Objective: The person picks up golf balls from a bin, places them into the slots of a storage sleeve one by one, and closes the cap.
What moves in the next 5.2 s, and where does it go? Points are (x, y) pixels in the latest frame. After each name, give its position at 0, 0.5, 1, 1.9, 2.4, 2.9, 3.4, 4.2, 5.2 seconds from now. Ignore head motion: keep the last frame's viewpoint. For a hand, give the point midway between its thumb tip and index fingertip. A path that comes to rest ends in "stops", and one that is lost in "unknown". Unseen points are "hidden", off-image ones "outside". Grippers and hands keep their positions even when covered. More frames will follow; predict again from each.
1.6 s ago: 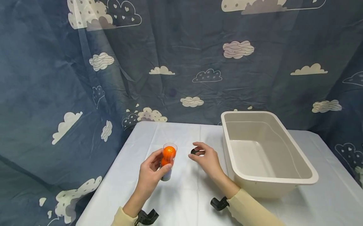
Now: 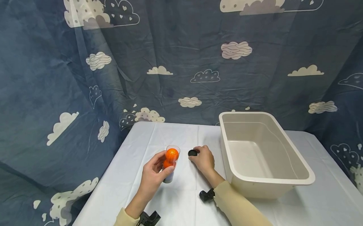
clear sleeve with orange golf balls: (170, 165) (170, 165) (169, 165) (169, 165) (171, 167) (173, 167) (173, 167) (174, 169) (177, 169)
round black cap: (193, 153) (193, 152) (191, 149) (185, 148) (185, 146) (181, 147) (177, 150) (181, 151) (182, 152)
left hand: (177, 159) (177, 158) (176, 158) (177, 159) (179, 160) (181, 160) (181, 159) (184, 160) (185, 160)
right hand: (197, 153) (197, 151) (195, 148) (191, 145) (192, 142) (189, 146) (187, 150) (186, 152) (187, 154)

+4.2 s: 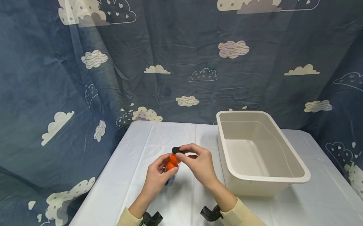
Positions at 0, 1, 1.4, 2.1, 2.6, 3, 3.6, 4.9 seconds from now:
clear sleeve with orange golf balls: (172, 168) (174, 168) (175, 169) (178, 167) (179, 166) (180, 164) (177, 150) (170, 149)
round black cap: (178, 151) (179, 151) (180, 152) (183, 149) (182, 148) (183, 146) (175, 136) (168, 139)
left hand: (181, 160) (182, 160) (183, 160) (185, 156) (186, 156) (187, 154) (183, 144) (177, 144)
right hand: (183, 152) (185, 153) (184, 154) (186, 149) (185, 147) (186, 146) (189, 141) (192, 159)

